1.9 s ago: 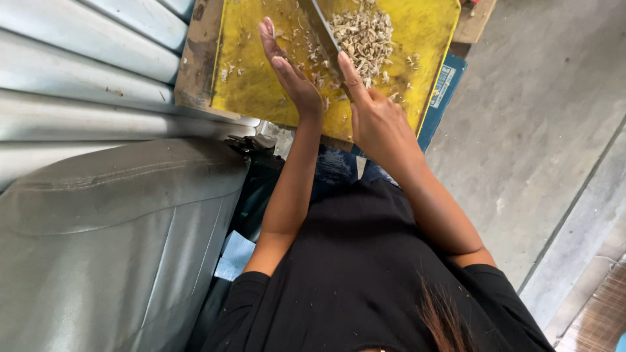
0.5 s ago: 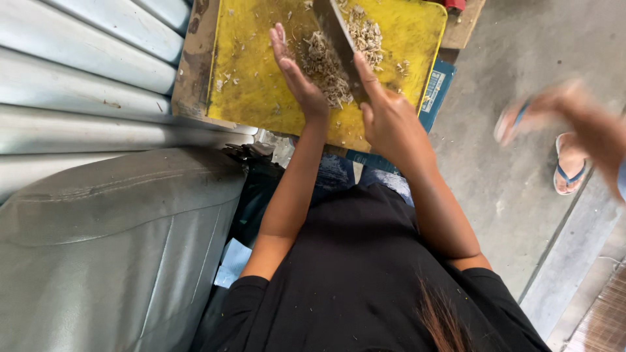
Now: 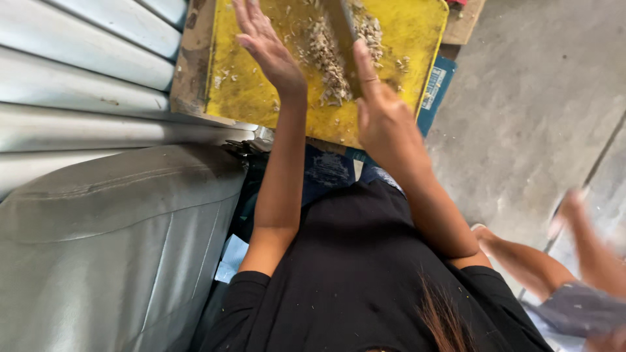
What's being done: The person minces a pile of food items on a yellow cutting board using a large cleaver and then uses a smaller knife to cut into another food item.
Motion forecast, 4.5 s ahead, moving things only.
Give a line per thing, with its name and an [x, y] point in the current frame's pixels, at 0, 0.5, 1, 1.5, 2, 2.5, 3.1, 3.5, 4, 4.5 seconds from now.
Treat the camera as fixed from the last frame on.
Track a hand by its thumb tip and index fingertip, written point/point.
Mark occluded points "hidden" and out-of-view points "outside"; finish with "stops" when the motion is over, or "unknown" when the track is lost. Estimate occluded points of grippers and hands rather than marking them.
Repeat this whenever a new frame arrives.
large steel cleaver: [344, 34] [317, 39] [309, 43] [355, 28] [353, 33] [331, 50] [356, 42] [356, 37] [366, 37] [362, 35]
left hand: [243, 49]/outside [259, 57]/[259, 17] [239, 71]/[228, 34] [260, 61]/[247, 29] [296, 54]/[288, 17] [279, 71]/[266, 34] [290, 66]/[282, 31] [292, 59]/[288, 21] [292, 52]/[286, 13] [291, 59]/[284, 22]
right hand: [361, 103]/[366, 44] [352, 114]/[338, 59] [346, 121]/[335, 70] [371, 90]/[378, 30] [368, 102]/[376, 48] [364, 124]/[357, 73] [374, 105]/[377, 48] [379, 105]/[380, 51] [382, 104]/[383, 53] [380, 98]/[384, 44]

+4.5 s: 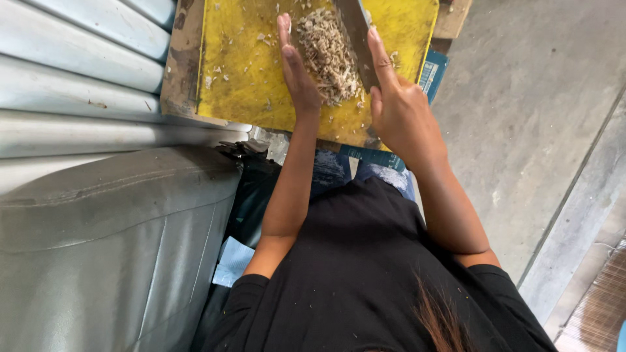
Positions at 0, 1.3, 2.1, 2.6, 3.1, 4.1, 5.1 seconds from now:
large steel cleaver: [359, 31] [325, 40] [332, 38] [349, 35] [363, 29] [379, 40] [392, 39]
left hand: [287, 56]/[280, 20] [293, 70]/[270, 30] [285, 62]/[275, 29] [288, 62]/[275, 26] [285, 57]/[274, 23] [282, 53]/[276, 18] [319, 73]/[278, 38]
right hand: [377, 94]/[381, 40] [357, 106]/[347, 51] [358, 95]/[353, 34] [372, 97]/[367, 45] [382, 89]/[383, 28] [400, 100]/[402, 45] [404, 97]/[425, 39]

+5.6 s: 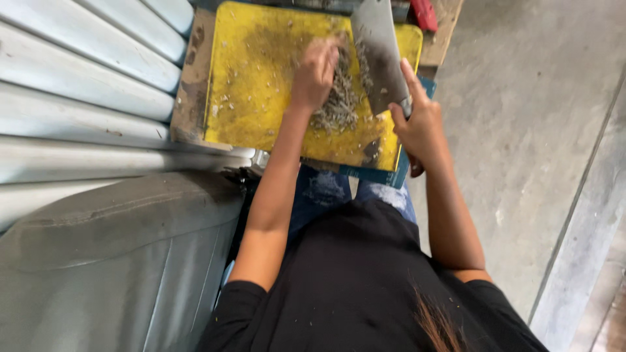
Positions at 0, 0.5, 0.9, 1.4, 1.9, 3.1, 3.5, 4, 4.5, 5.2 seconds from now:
large steel cleaver: [379, 61] [358, 64] [376, 66] [348, 57] [319, 67] [324, 63] [321, 58] [333, 55] [331, 57] [331, 61]
pile of minced beige food: [338, 90] [324, 76] [316, 80] [310, 75] stops
left hand: [334, 52]/[337, 43] [342, 117]/[288, 61] [352, 110]/[300, 63] [286, 82]/[281, 52] [285, 90]/[275, 60] [277, 86]/[274, 56] [272, 90]/[265, 56] [292, 88]/[278, 52] stops
right hand: [393, 107]/[404, 60] [376, 116]/[382, 76] [391, 123]/[402, 79] [366, 120]/[373, 73] [341, 122]/[337, 74] [347, 118]/[340, 69] [344, 117]/[338, 68] [353, 106]/[350, 52] [357, 119]/[354, 76] [358, 119]/[355, 74]

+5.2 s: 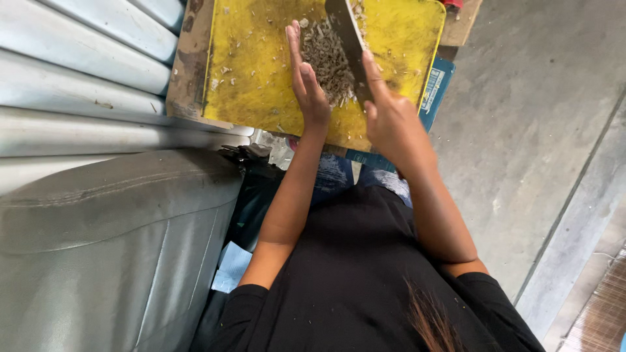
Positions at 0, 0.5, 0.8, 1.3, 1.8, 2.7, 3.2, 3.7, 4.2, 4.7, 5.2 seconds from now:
large steel cleaver: [350, 41] [376, 41] [370, 42] [351, 37] [341, 41] [323, 45] [364, 37] [355, 44] [371, 41] [389, 39] [379, 45]
left hand: [305, 70]/[290, 26] [305, 68]/[289, 27] [304, 67]/[291, 23] [288, 66]/[286, 25] [285, 73]/[279, 31] [275, 76]/[258, 42] [298, 60]/[295, 22] [295, 66]/[283, 26] [301, 68]/[290, 29] stops
right hand: [374, 109]/[376, 58] [383, 95]/[390, 33] [381, 103]/[386, 43] [372, 98]/[376, 37] [364, 111]/[364, 59] [348, 116]/[344, 66] [384, 101]/[387, 42] [379, 114]/[380, 64] [384, 104]/[394, 44] [396, 99]/[410, 41] [397, 114]/[404, 59]

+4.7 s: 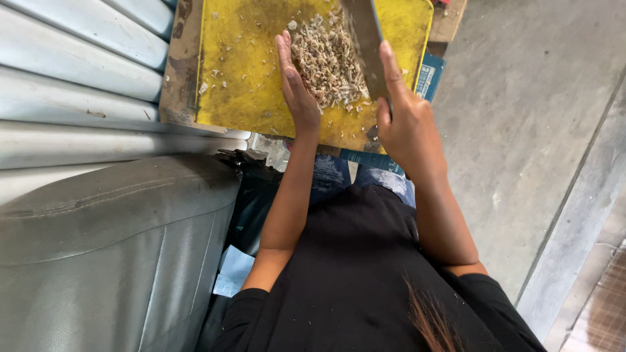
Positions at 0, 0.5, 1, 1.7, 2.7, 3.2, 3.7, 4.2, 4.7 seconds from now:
large steel cleaver: [370, 39] [362, 45] [349, 45] [330, 42] [300, 57] [325, 50] [367, 39] [350, 41] [359, 40]
left hand: [291, 71]/[278, 36] [287, 73]/[278, 36] [281, 75]/[270, 37] [266, 76]/[254, 38] [257, 91]/[242, 56] [264, 79]/[249, 48] [284, 64]/[275, 29] [294, 55]/[269, 30] [284, 62]/[264, 33]
right hand: [382, 98]/[389, 40] [385, 112]/[387, 58] [370, 107]/[371, 52] [351, 106]/[346, 50] [337, 123]/[327, 72] [354, 116]/[352, 62] [383, 96]/[389, 39] [370, 110]/[374, 53] [371, 98]/[374, 39]

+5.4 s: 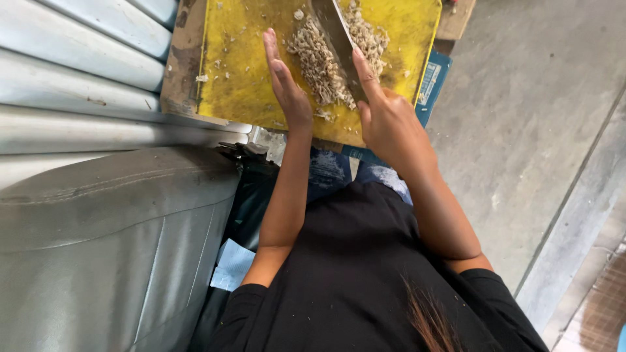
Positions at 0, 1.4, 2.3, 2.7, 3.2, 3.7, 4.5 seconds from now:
large steel cleaver: [339, 41] [388, 42] [367, 46] [349, 42] [323, 45] [400, 47] [410, 50]
pile of minced beige food: [325, 57] [325, 57] [325, 57] [325, 57] [325, 57] [346, 59] [334, 77]
left hand: [275, 67]/[264, 35] [289, 58]/[281, 16] [283, 68]/[272, 28] [278, 66]/[263, 32] [262, 71]/[236, 45] [331, 26]/outside [327, 20]/[334, 6]
right hand: [359, 107]/[357, 50] [401, 99]/[412, 40] [383, 108]/[384, 56] [371, 102]/[371, 46] [352, 109]/[346, 58] [410, 94]/[426, 43] [425, 97]/[439, 45]

